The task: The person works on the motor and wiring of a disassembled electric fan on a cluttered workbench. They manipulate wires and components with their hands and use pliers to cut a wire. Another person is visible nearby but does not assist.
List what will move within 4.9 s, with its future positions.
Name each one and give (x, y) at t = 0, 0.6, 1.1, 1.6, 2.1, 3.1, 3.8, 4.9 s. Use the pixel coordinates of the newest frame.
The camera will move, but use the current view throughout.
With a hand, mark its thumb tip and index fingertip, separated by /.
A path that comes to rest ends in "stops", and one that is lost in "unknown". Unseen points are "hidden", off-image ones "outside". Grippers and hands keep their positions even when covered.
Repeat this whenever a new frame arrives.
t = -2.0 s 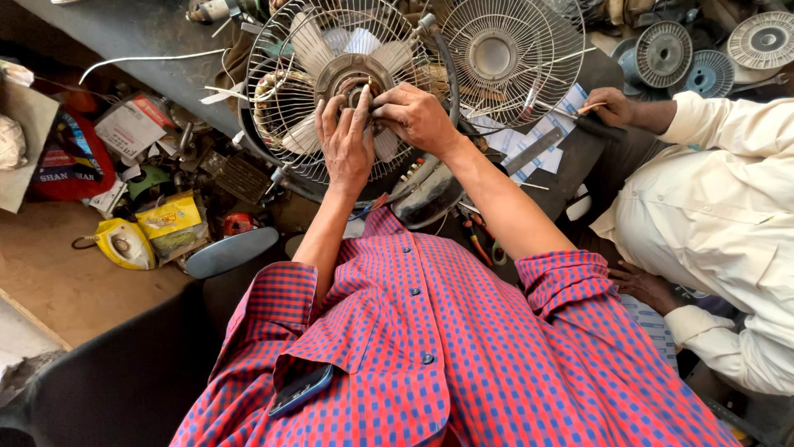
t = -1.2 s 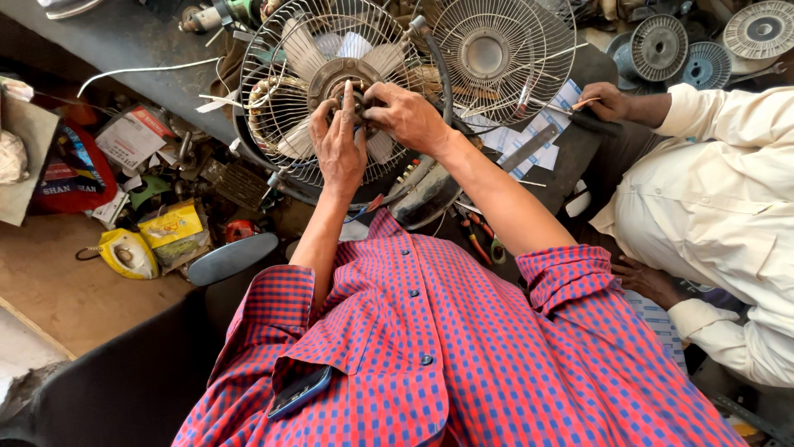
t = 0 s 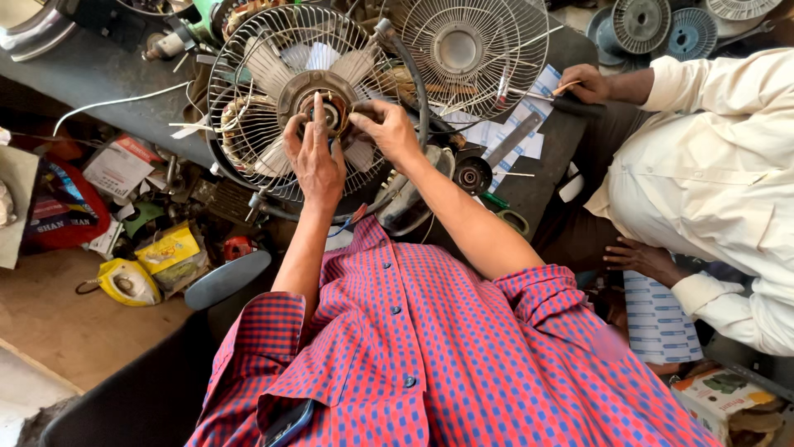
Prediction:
left hand: (331, 141)/(314, 95) (340, 142)/(312, 94) (341, 137)/(311, 92) (341, 136)/(317, 93) (338, 132)/(326, 98) (335, 131)/(330, 102) (338, 131)/(331, 99) (337, 134)/(324, 97)
right hand: (354, 116)/(351, 111) (360, 124)/(362, 106) (360, 125)/(363, 109) (348, 115)/(349, 104) (338, 115)/(343, 102) (340, 114)/(342, 108) (344, 128)/(336, 116) (351, 128)/(338, 122)

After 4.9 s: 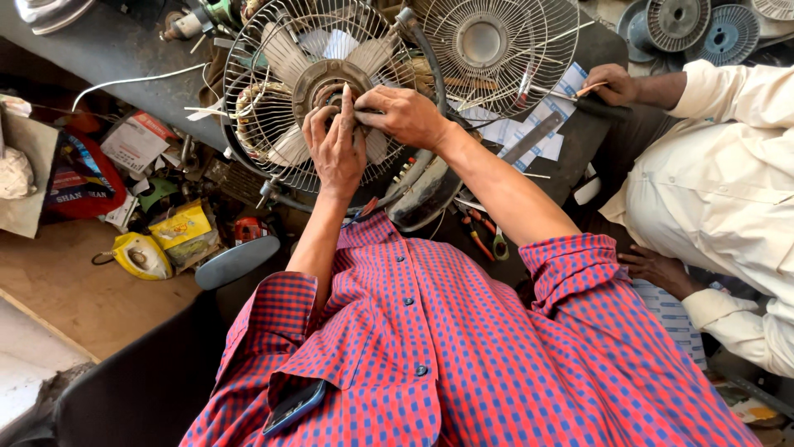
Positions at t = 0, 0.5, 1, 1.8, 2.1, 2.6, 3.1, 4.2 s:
left hand: (355, 127)/(344, 89) (350, 137)/(335, 100) (348, 138)/(318, 91) (347, 140)/(342, 113) (350, 143)/(332, 103) (349, 141)/(316, 93) (340, 129)/(315, 123) (340, 132)/(321, 131)

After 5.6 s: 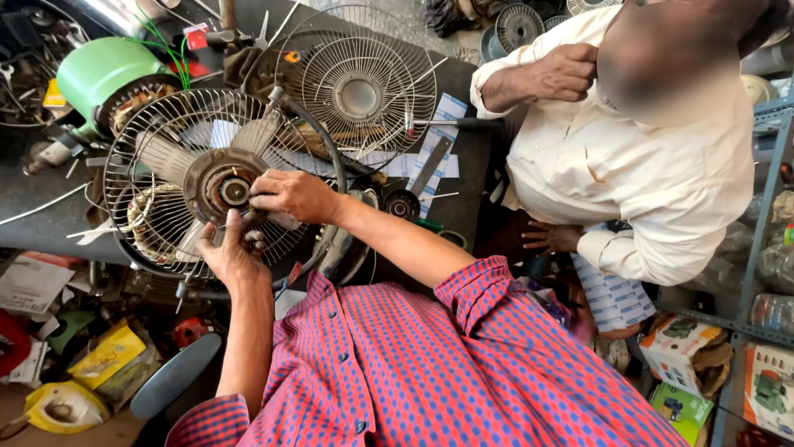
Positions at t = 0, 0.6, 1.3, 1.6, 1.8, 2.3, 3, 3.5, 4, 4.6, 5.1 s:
yellow and blue motor lead wires: (248, 214) (247, 216) (249, 215) (250, 211) (252, 211) (251, 210) (250, 210) (253, 205) (257, 201) stops
left hand: (232, 212)/(214, 219) (228, 223)/(227, 221) (255, 234)/(243, 228) (252, 220)/(242, 217) (254, 219)/(243, 216) (246, 221)/(237, 216) (250, 218)/(237, 211) stops
right hand: (265, 208)/(253, 202) (269, 216)/(255, 206) (265, 216)/(251, 211) (261, 215)/(251, 207) (260, 218)/(253, 209) (258, 219)/(248, 208) (258, 213)/(248, 208) (252, 205)/(238, 200) (254, 202)/(244, 188) (257, 191)/(254, 181) (258, 199)/(252, 187)

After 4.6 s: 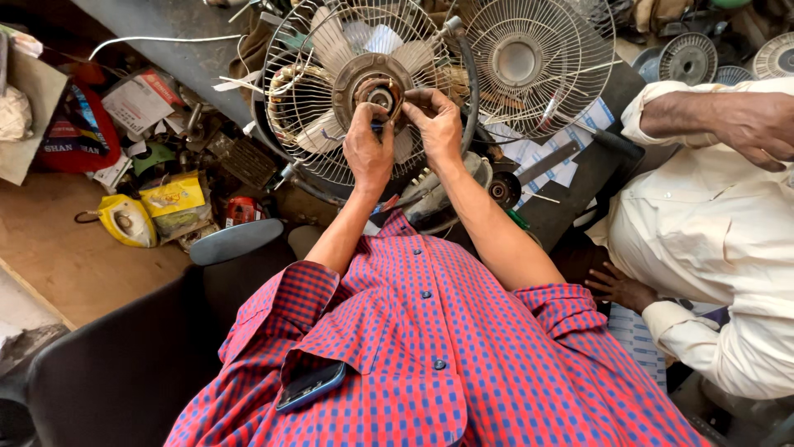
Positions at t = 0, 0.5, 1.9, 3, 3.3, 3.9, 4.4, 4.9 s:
left hand: (389, 123)/(381, 113) (390, 124)/(380, 113) (387, 158)/(389, 123) (370, 175)/(375, 167) (369, 201)/(377, 184) (287, 184)/(290, 175) (247, 95)/(256, 99) outside
right hand: (404, 105)/(406, 94) (402, 113)/(403, 100) (406, 114)/(397, 108) (398, 116)/(396, 106) (399, 117)/(394, 106) (462, 161)/(466, 144) (487, 206)/(498, 195) (464, 252)/(478, 250)

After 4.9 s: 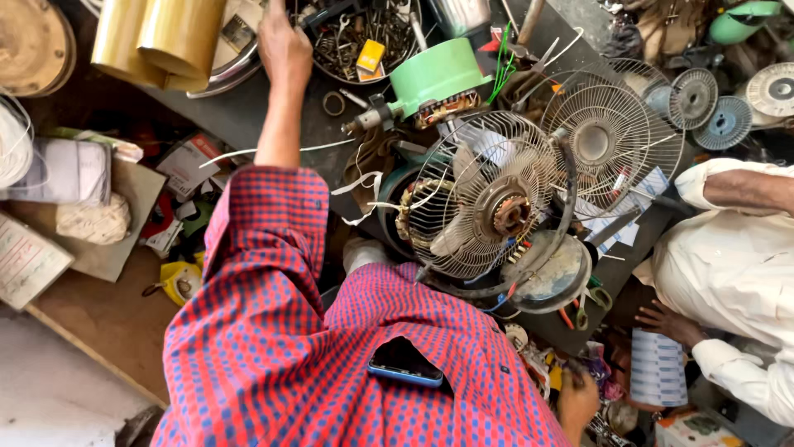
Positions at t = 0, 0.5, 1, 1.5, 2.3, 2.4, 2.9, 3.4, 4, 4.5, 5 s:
thin whitish tie string: hidden hidden hidden hidden (533, 291) (533, 283) (488, 294) (491, 252) (477, 385) (598, 400) (630, 382)
left hand: (291, 20)/outside (298, 13)/outside outside (517, 138)/(551, 87) (511, 309)/(528, 272) (483, 297)/(503, 260) (468, 285)/(469, 276) (470, 231)/(477, 224) (409, 162)/(410, 141) (586, 414)/(628, 371) (619, 393)/(655, 365)
right hand: (565, 362)/(575, 356) (540, 380)/(544, 375) (537, 375)/(542, 369) (617, 362)/(627, 357) (523, 356)/(521, 343) (525, 344)/(523, 332) (518, 317)/(512, 310) (539, 260)/(528, 258) (510, 384)/(506, 375) (609, 391)/(608, 379) (643, 385)/(638, 371)

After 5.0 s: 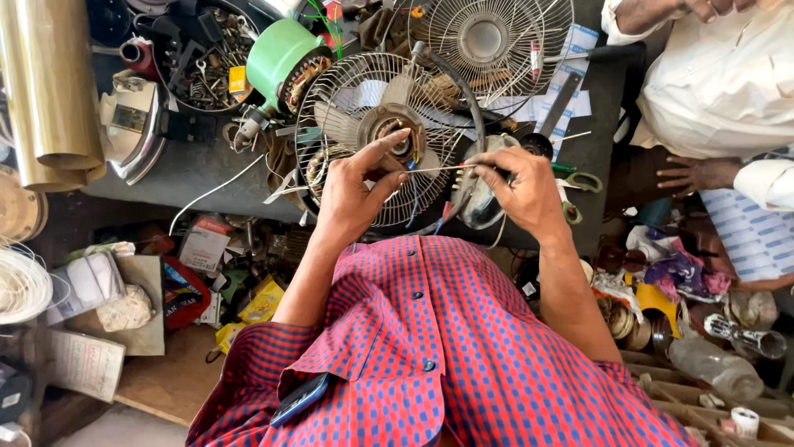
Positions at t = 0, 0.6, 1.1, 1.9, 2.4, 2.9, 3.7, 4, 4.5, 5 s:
thin whitish tie string: (434, 169) (421, 175) (414, 187) (416, 198) (424, 202) (414, 200) (407, 199) (404, 192) (404, 172) (407, 166)
left hand: (404, 179)/(406, 128) (413, 181)/(406, 141) (410, 196)/(392, 157) (414, 210)/(386, 158) (424, 215)/(382, 164) (422, 215)/(382, 172) (403, 199)/(377, 166) (395, 194)/(370, 163) (371, 188)/(360, 165) (385, 184)/(371, 159)
right hand: (475, 172)/(471, 162) (422, 188)/(411, 170) (420, 189)/(417, 178) (418, 191)/(425, 187) (422, 175)/(423, 193) (418, 178)/(417, 171) (417, 199)/(414, 189) (420, 190)/(419, 186) (424, 156)/(426, 157) (420, 160)/(422, 161)

